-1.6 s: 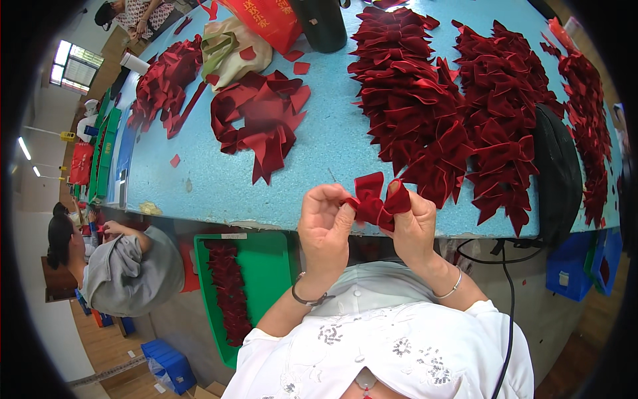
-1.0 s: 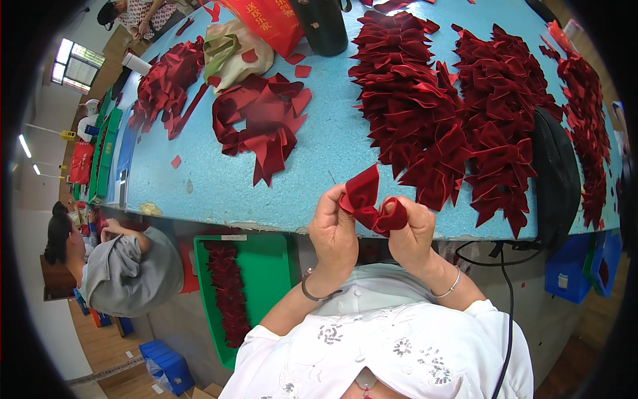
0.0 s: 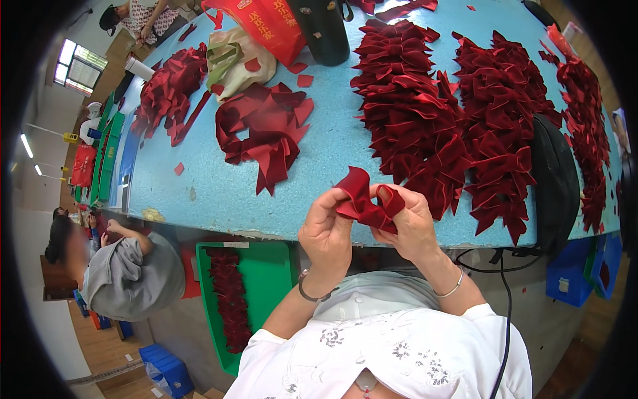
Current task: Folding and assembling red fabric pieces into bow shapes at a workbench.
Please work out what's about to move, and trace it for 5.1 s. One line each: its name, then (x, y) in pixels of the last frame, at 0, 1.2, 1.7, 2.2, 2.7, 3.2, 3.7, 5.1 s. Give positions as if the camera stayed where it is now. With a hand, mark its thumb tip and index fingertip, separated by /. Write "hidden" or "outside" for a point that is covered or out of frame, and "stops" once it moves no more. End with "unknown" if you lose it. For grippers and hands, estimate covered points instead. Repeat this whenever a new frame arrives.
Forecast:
red velvet ribbon bow: (371, 211) (372, 229) (391, 197) (375, 233) (381, 212) (389, 223) (387, 228) (385, 221)
left hand: (352, 205)/(342, 189) (371, 213)/(380, 210) (372, 195)/(374, 187) (372, 219)/(384, 213) (370, 205)/(379, 200) (362, 209)/(362, 208) (358, 233)/(363, 233) (356, 221)/(357, 215)
right hand: (389, 189)/(367, 195) (387, 241)/(386, 241) (403, 206)/(393, 194) (391, 243)/(385, 242) (388, 232)/(391, 231) (417, 200)/(402, 201) (406, 197)/(394, 198) (404, 190)/(393, 200)

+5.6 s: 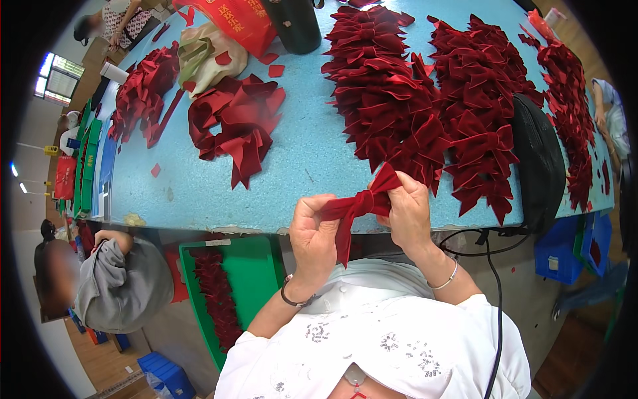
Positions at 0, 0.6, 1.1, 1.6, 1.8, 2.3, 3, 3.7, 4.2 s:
red velvet ribbon bow: (365, 201) (359, 205) (362, 208) (364, 211) (361, 213) (352, 216) (344, 214) (362, 209) (374, 212)
left hand: (334, 206)/(331, 199) (329, 207)/(333, 199) (336, 221)/(363, 191) (339, 219)/(367, 199) (336, 220)/(362, 201) (329, 219)/(353, 203) (327, 213)/(343, 192) (337, 206)/(340, 199) (347, 221)/(352, 213)
right hand: (386, 171)/(373, 188) (377, 176)/(371, 195) (379, 173)/(374, 197) (384, 176)/(374, 191) (381, 182)/(370, 189) (376, 185)/(367, 185) (376, 191)/(365, 182) (387, 177)/(372, 191) (382, 174)/(383, 197)

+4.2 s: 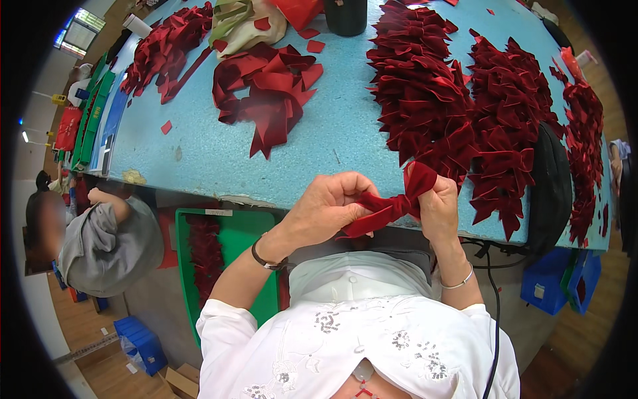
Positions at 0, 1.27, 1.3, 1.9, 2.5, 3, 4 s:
red velvet ribbon bow: (400, 204) (407, 191) (406, 193) (387, 192) (380, 190) stops
left hand: (374, 208)/(378, 201) (373, 200)/(377, 196) (372, 199)/(376, 194) (365, 185)/(372, 184) (354, 182)/(358, 166) (353, 182)/(361, 171) (362, 208)/(378, 192)
right hand: (414, 169)/(410, 192) (429, 158)/(423, 188) (426, 161)/(420, 189) (411, 183)/(414, 187) (405, 161)/(398, 178) (406, 171)/(397, 175) (393, 173)/(388, 176)

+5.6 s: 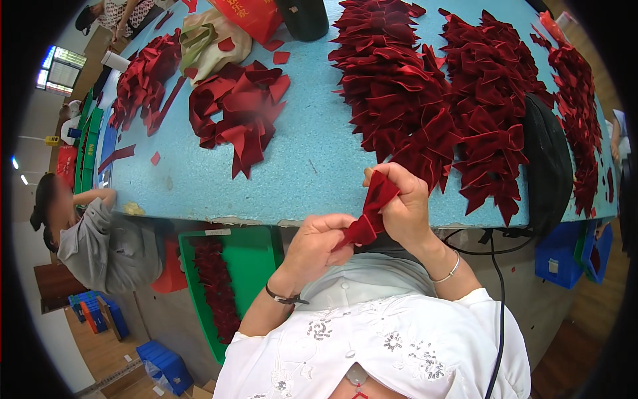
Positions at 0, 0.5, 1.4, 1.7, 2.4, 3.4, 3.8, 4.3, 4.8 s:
red velvet ribbon bow: (369, 217) (363, 217) (374, 225) (374, 224) (363, 221) (363, 218) (342, 214) (351, 215) (349, 220)
left hand: (343, 238)/(363, 230) (335, 221)/(354, 206) (354, 245)/(372, 234) (356, 243)/(370, 232) (343, 214)/(340, 205) (341, 210)/(338, 206) (322, 200)/(318, 193) (326, 206)/(320, 199) (320, 204)/(320, 192)
right hand: (373, 178)/(368, 183) (376, 184)/(371, 190) (376, 188)/(372, 178) (374, 184)/(373, 183) (374, 183)/(376, 192) (369, 186)/(359, 190) (382, 203)/(372, 191) (356, 219)/(365, 213) (355, 233)/(365, 220)

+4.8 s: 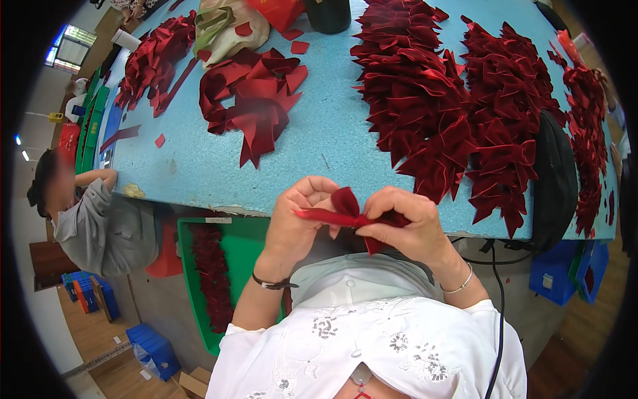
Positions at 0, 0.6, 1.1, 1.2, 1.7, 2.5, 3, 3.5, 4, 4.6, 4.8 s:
left hand: (330, 200)/(331, 189) (348, 224)/(346, 210) (347, 218)/(347, 216) (352, 220)/(351, 217) (353, 226)/(355, 217) (354, 220)/(357, 208) (362, 226)/(363, 213) (356, 212)/(355, 210) (332, 193)/(341, 203) (343, 199)/(348, 211) (343, 196)/(349, 208)
right hand: (364, 233)/(376, 221) (369, 224)/(371, 209) (361, 227)/(364, 217) (363, 221)/(365, 215) (374, 202)/(373, 202) (376, 201)/(382, 201) (374, 194)/(381, 175) (374, 196)/(377, 187) (374, 216)/(369, 207) (372, 219)/(372, 212) (372, 220)/(374, 215)

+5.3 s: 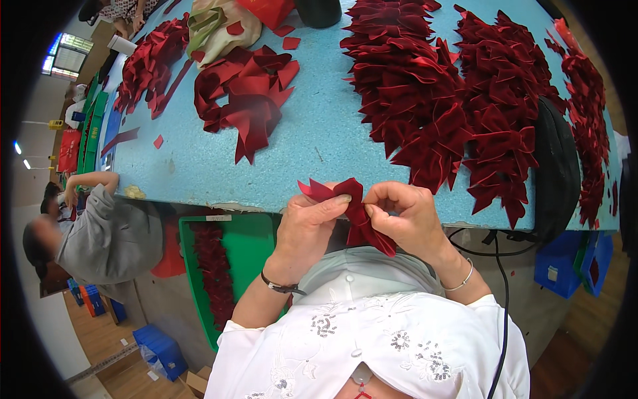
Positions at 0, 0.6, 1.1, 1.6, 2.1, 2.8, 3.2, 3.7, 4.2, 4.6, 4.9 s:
red velvet ribbon bow: (356, 212) (357, 204) (361, 204) (359, 203) (358, 211) (360, 213) (364, 218) (365, 223) (354, 225) stops
left hand: (342, 195)/(351, 193) (353, 211)/(353, 195) (348, 211)/(352, 192) (349, 206)/(353, 191) (359, 214)/(358, 204) (365, 223)/(361, 194) (366, 229)/(365, 201) (365, 228)/(363, 212) (357, 218)/(350, 202) (359, 224)/(353, 194) (360, 221)/(357, 213)
right hand: (372, 210)/(372, 207) (374, 199)/(369, 196) (372, 196)/(367, 202) (374, 201)/(369, 197) (376, 198)/(374, 187) (384, 180)/(384, 163) (372, 203)/(370, 190) (369, 206)/(376, 194) (359, 201)/(377, 197) (362, 200)/(378, 191) (353, 201)/(366, 193)

